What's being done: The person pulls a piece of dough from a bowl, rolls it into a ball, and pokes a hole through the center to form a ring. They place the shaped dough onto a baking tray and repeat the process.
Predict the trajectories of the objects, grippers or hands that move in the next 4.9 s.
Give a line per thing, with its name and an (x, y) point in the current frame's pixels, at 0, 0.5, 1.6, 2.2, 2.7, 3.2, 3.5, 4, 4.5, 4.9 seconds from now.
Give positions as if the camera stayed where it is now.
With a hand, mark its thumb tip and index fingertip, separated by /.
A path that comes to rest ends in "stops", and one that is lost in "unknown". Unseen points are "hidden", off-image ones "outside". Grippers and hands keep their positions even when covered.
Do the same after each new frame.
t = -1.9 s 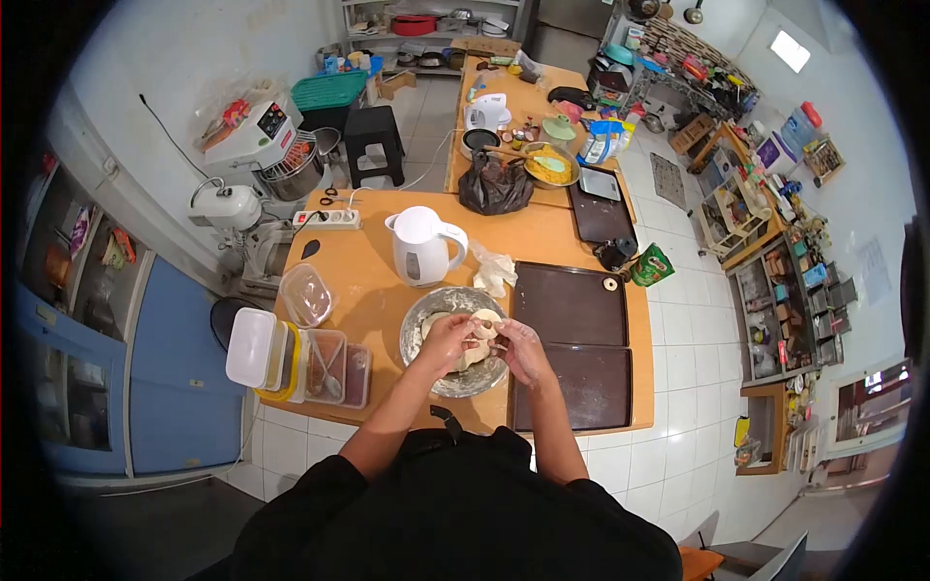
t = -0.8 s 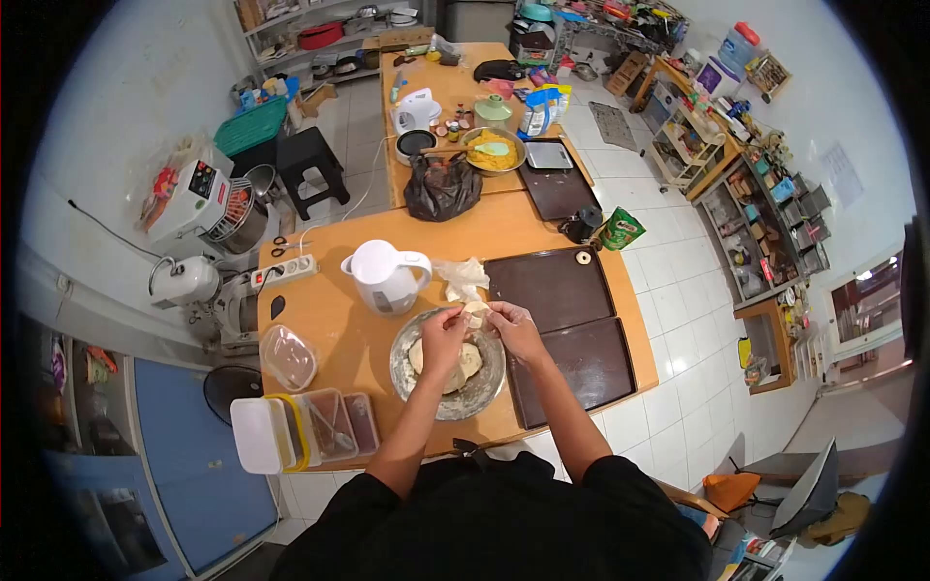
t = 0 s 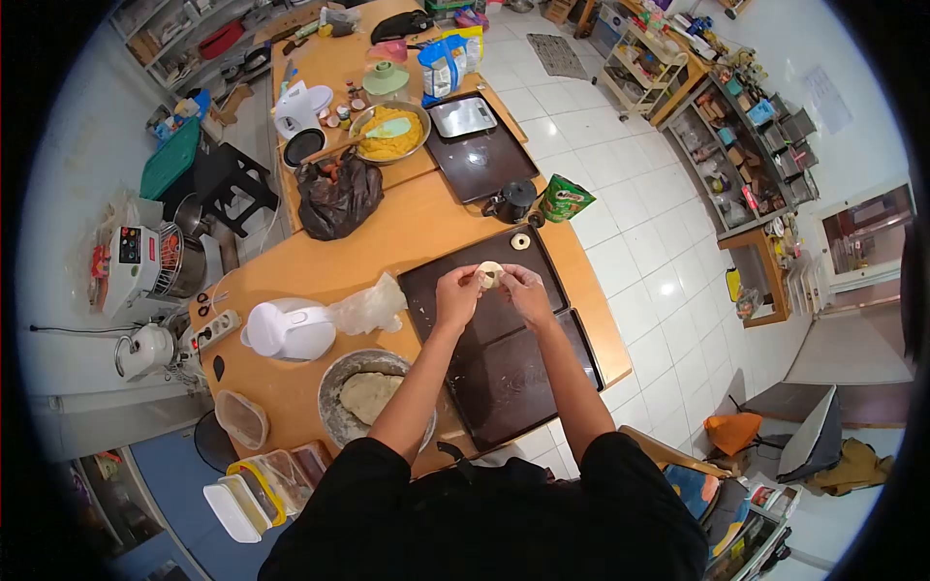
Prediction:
dough ring: (490, 273) (503, 251) stops
left hand: (481, 269)/(481, 265) (496, 245)/(495, 243) (496, 251)/(490, 239) (498, 259)/(501, 245) (496, 264)/(499, 248) (494, 263)/(498, 249) (494, 264)/(498, 248) (493, 264)/(489, 242) (475, 273)/(458, 240) (450, 298)/(428, 265)
right hand: (501, 270)/(496, 268) (511, 244)/(509, 243) (509, 249)/(515, 244) (512, 251)/(508, 242) (511, 255)/(508, 242) (513, 255)/(509, 243) (516, 255)/(511, 243) (518, 254)/(522, 237) (496, 259)/(507, 239) (464, 282)/(474, 257)

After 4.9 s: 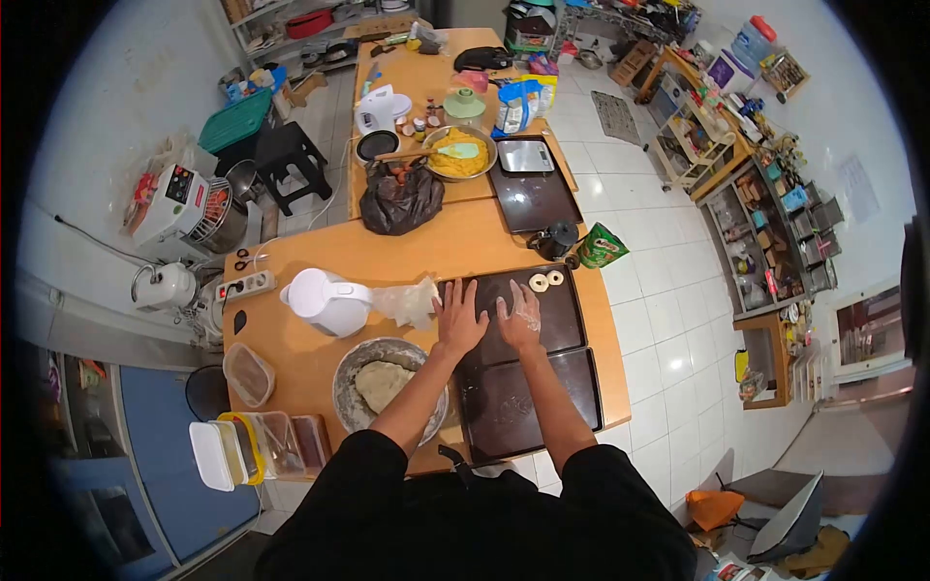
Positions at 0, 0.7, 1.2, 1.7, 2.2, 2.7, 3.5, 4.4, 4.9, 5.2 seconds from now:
large lump of dough: (382, 385) (382, 385) (382, 385) (384, 394) (384, 392) (381, 390) (376, 392) (354, 403) (344, 413) (328, 427)
left hand: (486, 309)/(473, 275) (417, 367)/(403, 333) (379, 391)/(360, 362) (365, 402)/(343, 376) (349, 388)/(356, 379) (389, 416)/(377, 391) (397, 402)/(388, 369) (403, 397)/(396, 371) stops
right hand: (502, 297)/(516, 278) (421, 349)/(431, 325) (374, 381)/(377, 357) (367, 397)/(366, 375) (411, 372)/(397, 372) (406, 401)/(404, 376) (412, 398)/(408, 383) (403, 398)/(405, 390) (401, 404)/(405, 390) (395, 410)/(399, 406)

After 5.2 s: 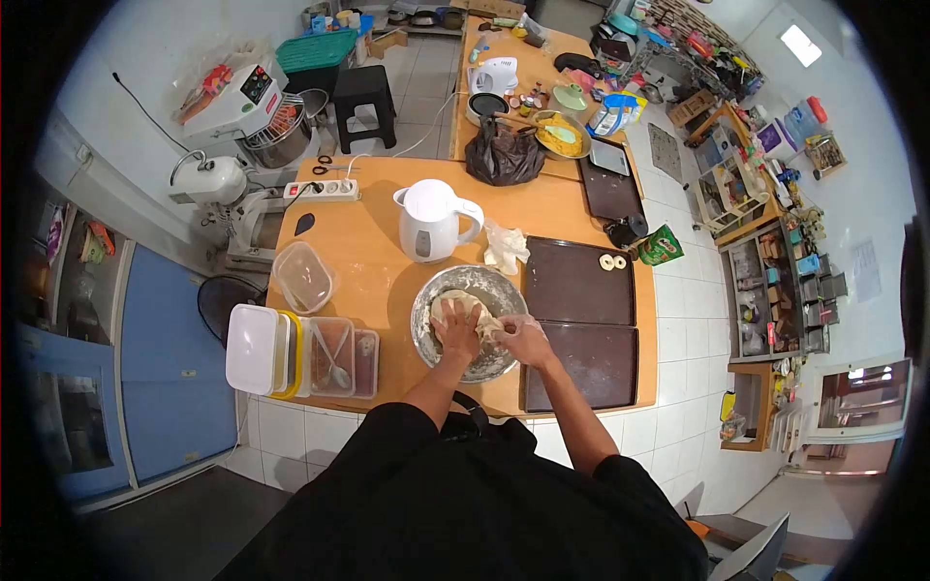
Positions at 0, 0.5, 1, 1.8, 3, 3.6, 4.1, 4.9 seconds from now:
large lump of dough: (464, 317) (472, 325) (475, 348) stops
small dough ball: (503, 331) (513, 308) (504, 294) (466, 313) hidden hidden hidden hidden
left hand: (476, 330)/(477, 302) (483, 335)/(477, 297) (463, 304)/(460, 291) (449, 283)/(472, 282) (437, 304)/(473, 275) (444, 307)/(479, 271) (463, 340)/(486, 287) (440, 318)/(471, 273)
right hand: (496, 329)/(497, 328) (517, 286)/(509, 286) (504, 281)/(492, 280) (473, 297)/(472, 278) (446, 314)/(482, 271) (448, 327)/(488, 277) (498, 313)/(511, 269) (482, 331)/(509, 289)

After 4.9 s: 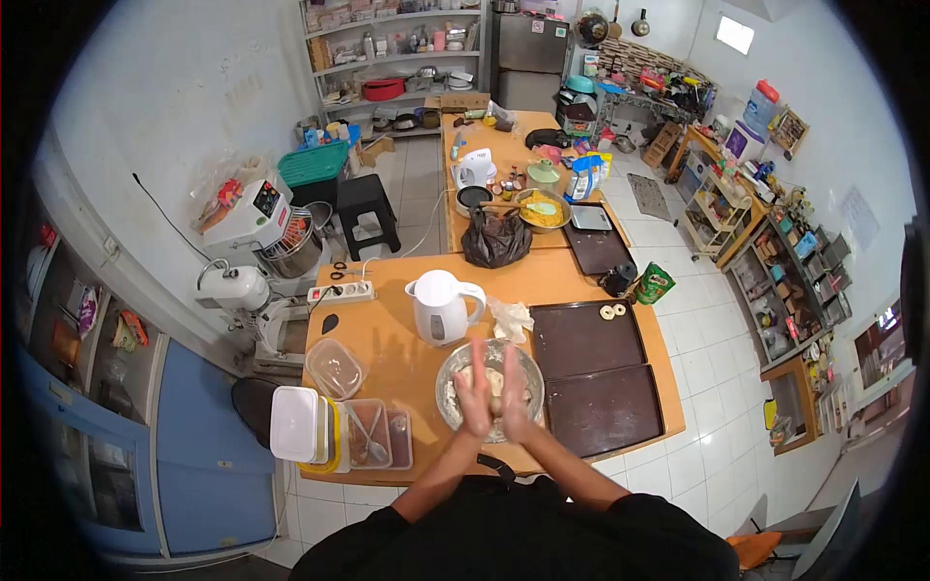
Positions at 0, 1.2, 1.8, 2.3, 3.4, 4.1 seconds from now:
left hand: (453, 372)/(475, 336) (453, 371)/(472, 343) (462, 367)/(487, 334) (467, 378)/(491, 357) (463, 368)/(480, 347) (478, 360)/(486, 351)
right hand: (492, 381)/(509, 344) (481, 410)/(479, 356) (492, 382)/(499, 340) (481, 419)/(480, 365) (491, 362)/(493, 337) (495, 374)/(490, 351)

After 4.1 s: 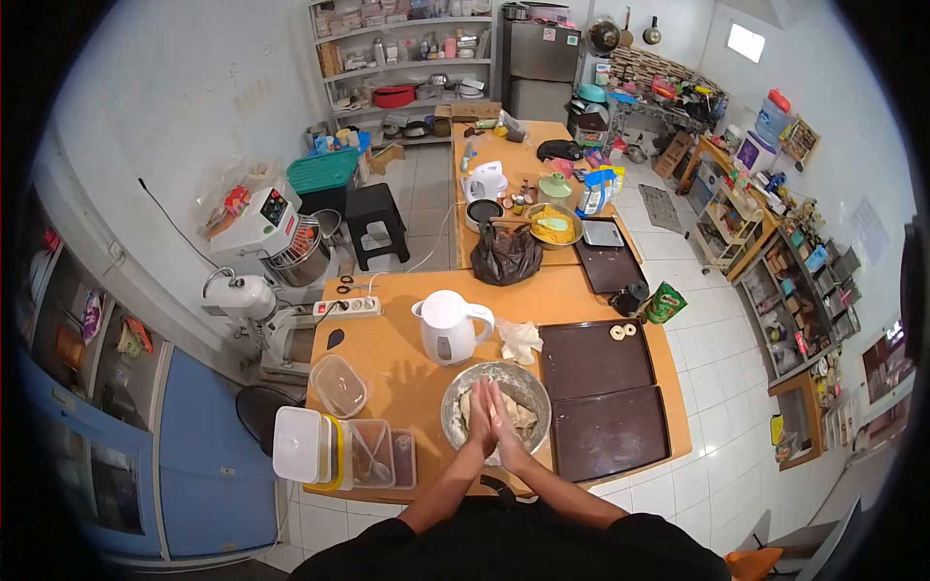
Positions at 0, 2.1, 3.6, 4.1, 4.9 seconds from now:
small dough ball: hidden hidden (501, 405) (482, 403) hidden
left hand: (484, 387)/(493, 376) (474, 404)/(506, 394) (472, 395)/(488, 364) (476, 402)/(469, 361) (452, 411)/(468, 373)
right hand: (501, 405)/(497, 379) (489, 425)/(492, 392) (503, 397)/(509, 356) (505, 394)/(501, 362) (482, 397)/(487, 362)

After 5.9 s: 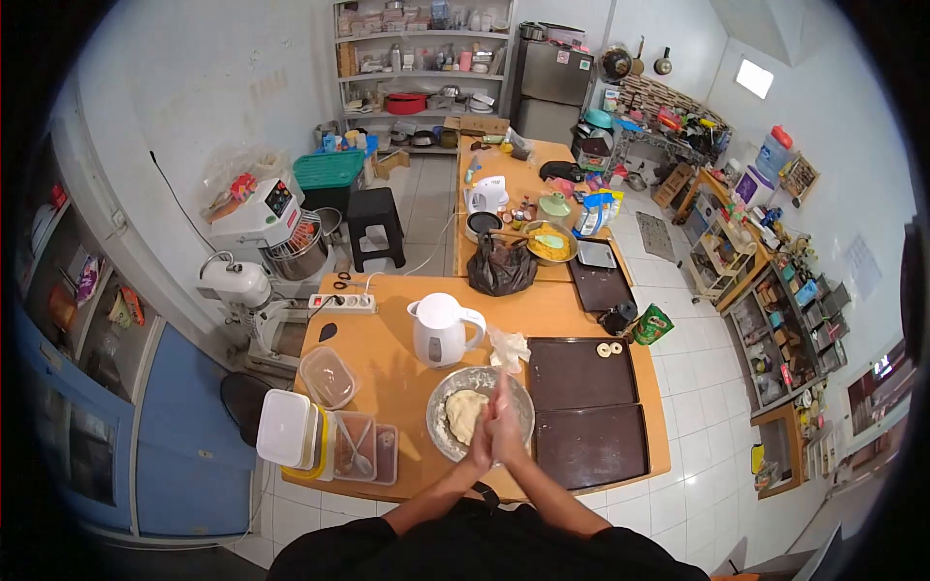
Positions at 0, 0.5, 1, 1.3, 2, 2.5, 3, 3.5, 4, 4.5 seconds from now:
small dough ball: hidden hidden hidden (493, 427) (503, 407) (512, 373) (499, 378) (476, 390) (479, 388) (483, 386)
left hand: (480, 398)/(499, 383) (474, 395)/(487, 375) (442, 380)/(460, 364) (454, 386)/(471, 383) (460, 386)/(475, 387) (479, 382)/(488, 376) (445, 352)/(487, 341) (433, 342)/(490, 324) stops
right hand: (494, 401)/(498, 373) (475, 414)/(486, 386) (473, 430)/(479, 409) (499, 410)/(494, 414) (507, 394)/(504, 392) (515, 375)/(512, 363) (505, 376)/(501, 367) (489, 367)/(494, 350) (465, 335)/(464, 311) (485, 315)/(470, 302)

